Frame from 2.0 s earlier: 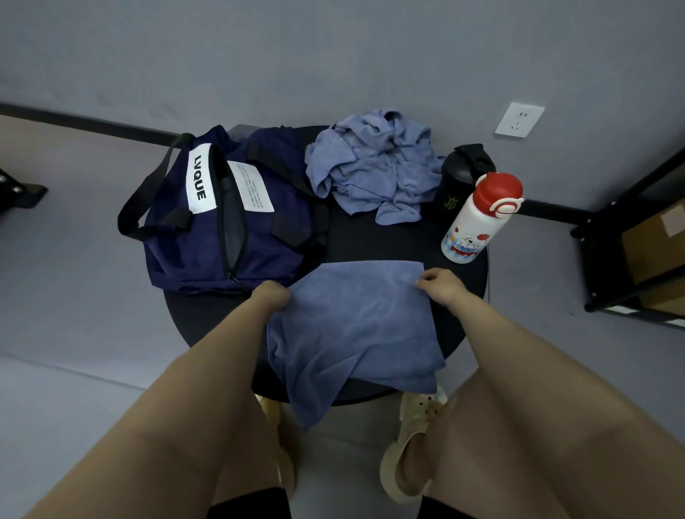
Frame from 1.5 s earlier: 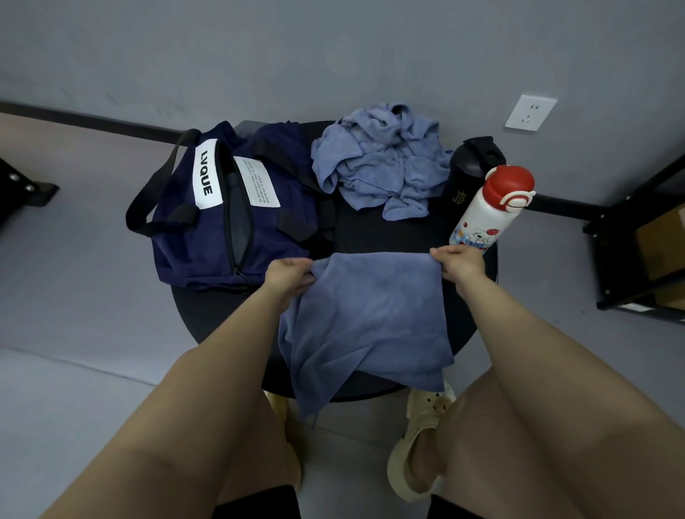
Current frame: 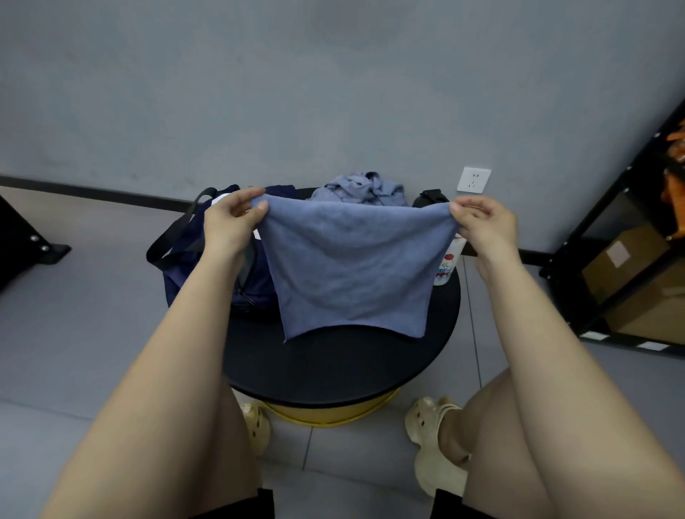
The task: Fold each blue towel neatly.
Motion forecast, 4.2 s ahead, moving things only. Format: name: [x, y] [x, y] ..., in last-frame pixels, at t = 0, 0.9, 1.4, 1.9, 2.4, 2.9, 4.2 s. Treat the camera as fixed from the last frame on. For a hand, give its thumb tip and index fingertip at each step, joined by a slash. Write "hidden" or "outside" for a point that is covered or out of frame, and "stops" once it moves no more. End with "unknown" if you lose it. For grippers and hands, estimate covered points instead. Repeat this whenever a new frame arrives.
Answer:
blue towel: [355, 268] [365, 282] [368, 321] [356, 326] [352, 313] [353, 340] [354, 344]
left hand: [264, 206]/[260, 190] [269, 228]/[269, 227] [266, 244]/[272, 246] [270, 267]/[271, 266] [277, 256]/[282, 255] [275, 308]/[282, 307] [341, 363]/[345, 327]
right hand: [452, 205]/[456, 201] [463, 224]/[468, 218] [479, 250]/[479, 244] [434, 260]/[435, 256] [426, 256]/[425, 252] [431, 314]/[428, 310] [387, 367]/[367, 327]

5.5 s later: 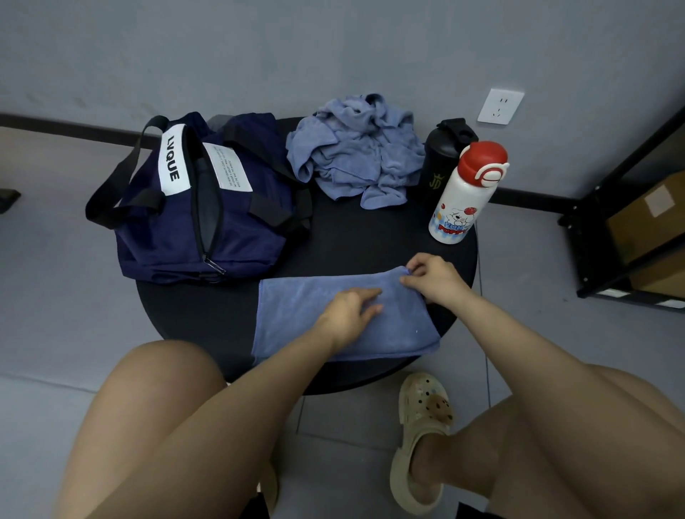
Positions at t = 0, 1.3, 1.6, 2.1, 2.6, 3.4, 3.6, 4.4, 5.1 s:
blue towel: [345, 316] [313, 315] [294, 320] [294, 321] [291, 320] [326, 306] [356, 297] [391, 264] [390, 236]
left hand: [377, 301]/[375, 284] [288, 300]/[282, 287] [263, 310]/[257, 302] [279, 324]/[264, 319] [253, 312]/[256, 301] [317, 307]/[312, 274] [342, 298]/[340, 267] [378, 273]/[375, 245] [380, 244]/[379, 218]
right hand: [402, 278]/[406, 275] [336, 326]/[325, 284] [314, 336]/[304, 292] [314, 338]/[307, 294] [310, 336]/[306, 293] [339, 319]/[335, 281] [369, 311]/[364, 273] [399, 276]/[404, 248] [398, 245]/[405, 223]

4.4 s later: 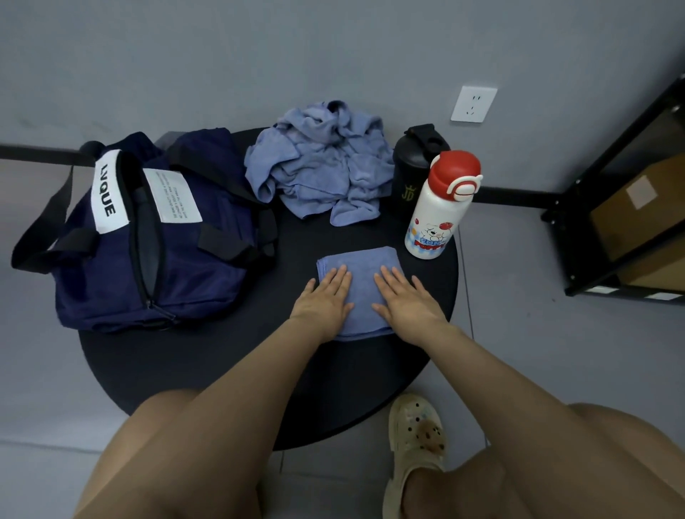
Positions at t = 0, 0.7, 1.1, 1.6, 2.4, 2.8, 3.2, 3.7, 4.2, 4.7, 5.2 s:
blue towel: [363, 292] [361, 259] [369, 265] stops
blue towel: hidden hidden hidden [291, 161] [277, 142] [229, 92] outside outside hidden hidden hidden
left hand: [351, 299]/[347, 267] [352, 265]/[350, 236] [292, 204]/[290, 180] [277, 168]/[272, 153] [240, 104]/[248, 106] outside outside unknown
right hand: [375, 300]/[379, 268] [372, 265]/[379, 240] [332, 215]/[333, 188] [292, 165]/[287, 141] [284, 86]/[282, 86] outside outside unknown

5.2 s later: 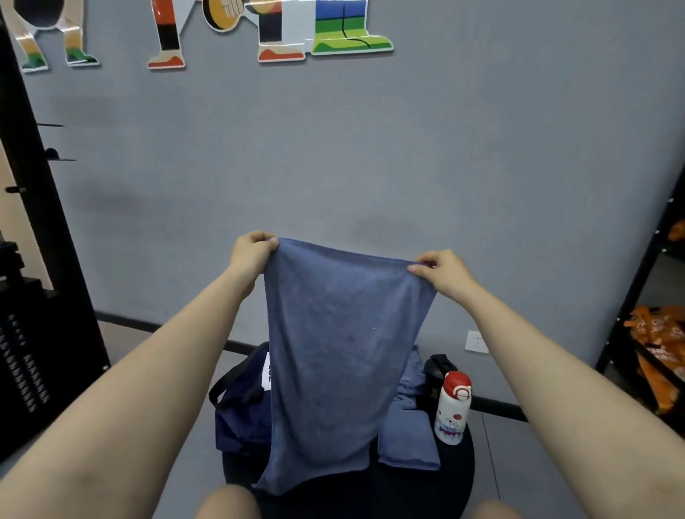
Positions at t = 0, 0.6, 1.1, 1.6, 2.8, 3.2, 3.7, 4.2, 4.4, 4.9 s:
blue towel: [334, 358] [359, 394] [351, 436] [349, 407] [340, 503] [340, 507] [339, 507] [338, 511] [338, 510] [346, 505]
left hand: [274, 242]/[279, 246] [269, 234]/[274, 239] [285, 294]/[289, 293] [288, 279]/[295, 278] [292, 453]/[290, 465] [293, 500]/[290, 512] [286, 472]/[293, 478] [298, 471]/[289, 475] [303, 467]/[294, 472] [306, 489]/[309, 495]
right hand: [410, 269]/[410, 272] [457, 245]/[449, 239] [429, 307]/[427, 304] [416, 286]/[414, 283] [390, 468]/[387, 469] outside [390, 470]/[390, 471] [360, 470]/[360, 463] [360, 467]/[355, 468] [381, 452]/[384, 442]

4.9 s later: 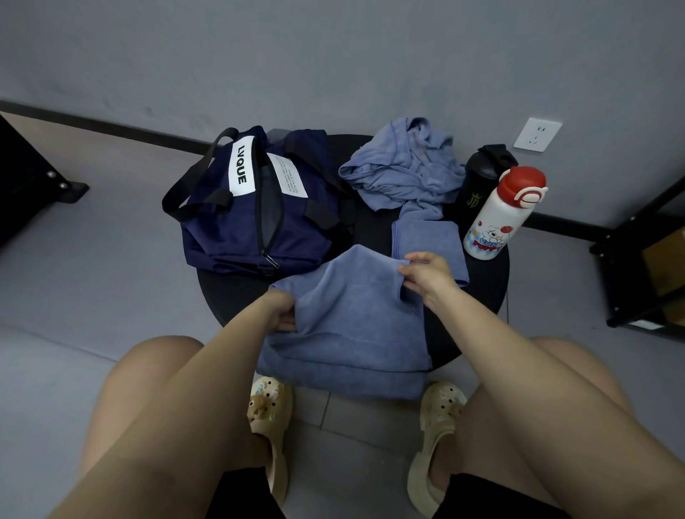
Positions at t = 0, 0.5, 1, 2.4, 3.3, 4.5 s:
blue towel: [351, 324] [356, 326] [353, 316] [361, 253] [373, 269] [367, 315]
left hand: [301, 307]/[304, 315] [318, 294]/[315, 309] [311, 251]/[313, 244] [250, 169]/[244, 164] [248, 181]/[237, 173] [268, 236]/[267, 238]
right hand: [398, 271]/[404, 260] [403, 272]/[401, 261] [420, 252]/[416, 240] [502, 196]/[498, 185] [517, 213]/[516, 208] [475, 241]/[471, 237]

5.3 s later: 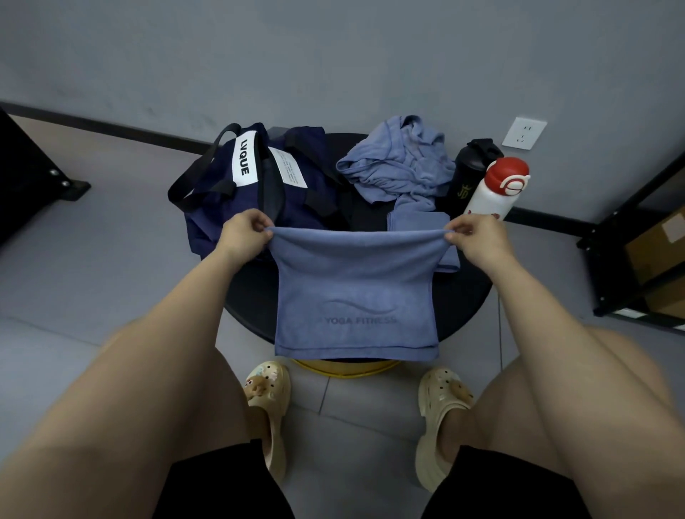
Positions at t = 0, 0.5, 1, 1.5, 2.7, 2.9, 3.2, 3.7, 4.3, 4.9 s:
blue towel: [358, 292] [357, 318] [357, 319] [359, 320] [362, 304] [362, 304] [362, 304] [358, 300] [343, 302] [334, 299]
left hand: [266, 230]/[270, 230] [268, 306]/[278, 306] [268, 340]/[276, 342] [326, 330]/[336, 294] [336, 317]/[335, 281] [337, 319]/[337, 284] [328, 322]/[361, 299] [368, 298]/[371, 284] [366, 294]/[359, 283] [307, 272]/[309, 273]
right hand: [447, 234]/[444, 231] [444, 313]/[438, 310] [444, 344]/[435, 340] [402, 337]/[389, 300] [416, 283]/[421, 259] [420, 278]/[425, 265] [419, 275]/[425, 273] [392, 261]/[396, 264] [365, 270]/[357, 277] [353, 303]/[342, 273]

